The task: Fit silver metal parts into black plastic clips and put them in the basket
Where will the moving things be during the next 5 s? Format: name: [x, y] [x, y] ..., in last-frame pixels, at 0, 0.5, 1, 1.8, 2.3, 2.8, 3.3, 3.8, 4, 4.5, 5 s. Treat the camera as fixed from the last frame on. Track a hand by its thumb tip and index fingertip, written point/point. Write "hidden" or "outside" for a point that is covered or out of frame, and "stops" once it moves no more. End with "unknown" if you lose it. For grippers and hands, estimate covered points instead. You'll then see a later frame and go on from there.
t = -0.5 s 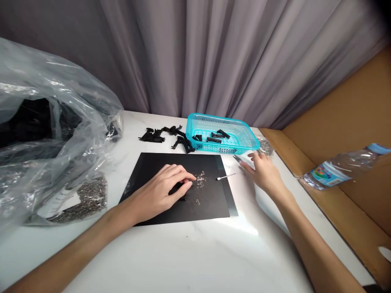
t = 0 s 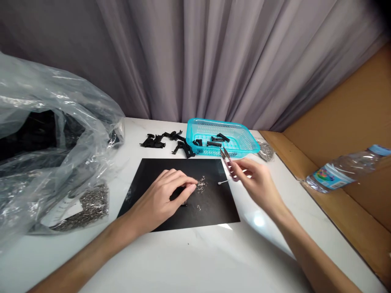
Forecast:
pink thread snips: [229, 163] [181, 188] [181, 174] [178, 193] [179, 191] [179, 192] [180, 192] [180, 192] [180, 193] [181, 194] [181, 197]
left hand: [193, 187]/[197, 186] [189, 173]/[197, 181] [187, 178]/[194, 164] [197, 192]/[196, 177] [194, 190]/[198, 175] [195, 190]/[198, 176] [195, 190]/[199, 178] [195, 190]/[200, 179] [195, 192]/[200, 180] [196, 192]/[199, 180] [196, 197]/[199, 181]
right hand: [230, 166]/[226, 172] [204, 196]/[195, 177] [209, 194]/[204, 176] [207, 200]/[201, 181] [206, 201]/[201, 183] [206, 201]/[202, 181] [207, 200]/[201, 180] [207, 201]/[201, 184] [207, 201]/[200, 183] [208, 201]/[201, 183] [210, 208]/[202, 189]

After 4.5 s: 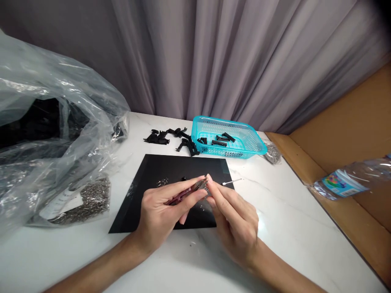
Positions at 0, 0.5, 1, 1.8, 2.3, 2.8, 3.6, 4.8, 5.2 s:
pink thread snips: [187, 193] [188, 196] [187, 197] [181, 184] [183, 182] [182, 179] [183, 179] [185, 170] [184, 186]
left hand: [201, 191]/[206, 179] [202, 196]/[207, 180] [203, 196]/[210, 183] [198, 183]/[191, 181] [199, 181]/[196, 181] [198, 178]/[195, 182] [196, 179]/[188, 186] [198, 175]/[197, 184] [206, 187]/[205, 190]
right hand: [214, 202]/[210, 182] [216, 209]/[211, 189] [217, 208]/[212, 189] [212, 199]/[204, 179] [207, 198]/[202, 181] [206, 196]/[200, 179] [209, 199]/[199, 182] [213, 193]/[208, 175] [213, 193]/[212, 179]

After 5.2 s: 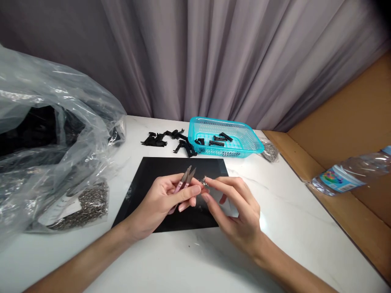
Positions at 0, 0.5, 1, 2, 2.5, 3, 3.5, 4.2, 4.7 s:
pink thread snips: [181, 188] [174, 261] stops
left hand: [202, 188]/[202, 191] [201, 184]/[203, 189] [200, 183]/[202, 187] [200, 184]/[205, 196] [198, 183]/[206, 188] [199, 184]/[206, 191] [200, 184]/[208, 189] stops
right hand: [209, 194]/[207, 181] [207, 195]/[200, 187] [224, 173]/[221, 180] [213, 192]/[200, 180] [212, 196]/[197, 185] [212, 196]/[198, 185] [213, 199]/[203, 190] [214, 198]/[202, 191] [213, 199]/[200, 193]

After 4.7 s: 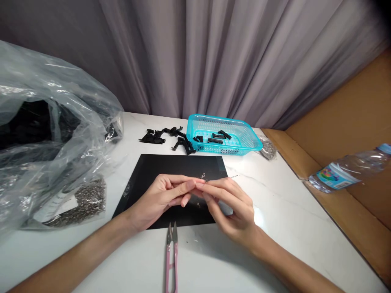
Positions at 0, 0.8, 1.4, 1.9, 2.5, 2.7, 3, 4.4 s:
left hand: [198, 183]/[207, 184] [197, 183]/[205, 184] [196, 183]/[202, 184] [197, 186]/[202, 189] [194, 182]/[199, 178] [195, 184]/[198, 181] [193, 187]/[194, 186] [197, 192]/[195, 196]
right hand: [211, 196]/[198, 190] [208, 195]/[194, 181] [206, 198]/[195, 185] [207, 195]/[195, 182] [205, 201]/[192, 182] [205, 200]/[191, 186] [204, 201]/[189, 188] [195, 209]/[191, 210]

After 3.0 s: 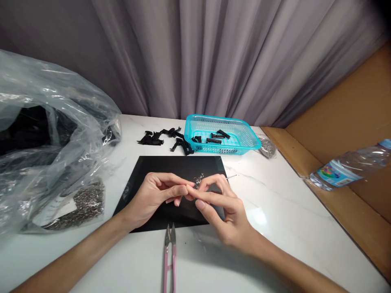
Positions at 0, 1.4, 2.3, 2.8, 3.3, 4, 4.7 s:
black plastic clip: hidden hidden hidden [177, 191] [177, 191] [177, 191] [186, 189]
pink thread snips: [170, 259] [170, 259] [194, 235] [245, 165] [244, 165] [244, 169] [244, 169]
small silver metal part: [196, 207] [196, 207] [196, 207] [196, 207] [196, 207] [194, 208] [194, 197]
left hand: [189, 188]/[191, 187] [194, 193]/[192, 197] [189, 177]/[195, 181] [185, 238]/[177, 244] [174, 237]/[175, 248] [179, 208]/[187, 173] [191, 204]/[192, 177]
right hand: [201, 203]/[184, 190] [192, 211]/[189, 211] [204, 243]/[189, 239] [247, 164]/[243, 160] [244, 160]/[243, 164] [200, 208]/[193, 208] [198, 196]/[197, 195]

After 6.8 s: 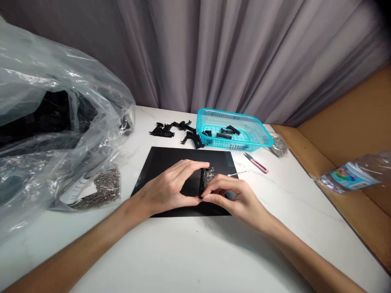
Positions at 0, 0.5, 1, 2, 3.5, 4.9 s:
white cotton swab: [237, 173] [237, 173] [237, 173] [237, 173] [235, 176] [218, 182]
left hand: [196, 192]/[211, 168] [198, 192]/[210, 169] [202, 192]/[213, 171] [204, 195]/[210, 174] [208, 189]/[205, 165] [213, 198]/[209, 175]
right hand: [205, 197]/[203, 202] [207, 201]/[204, 204] [202, 204]/[208, 201] [205, 204]/[209, 203] [240, 177]/[244, 182] [224, 173]/[223, 182]

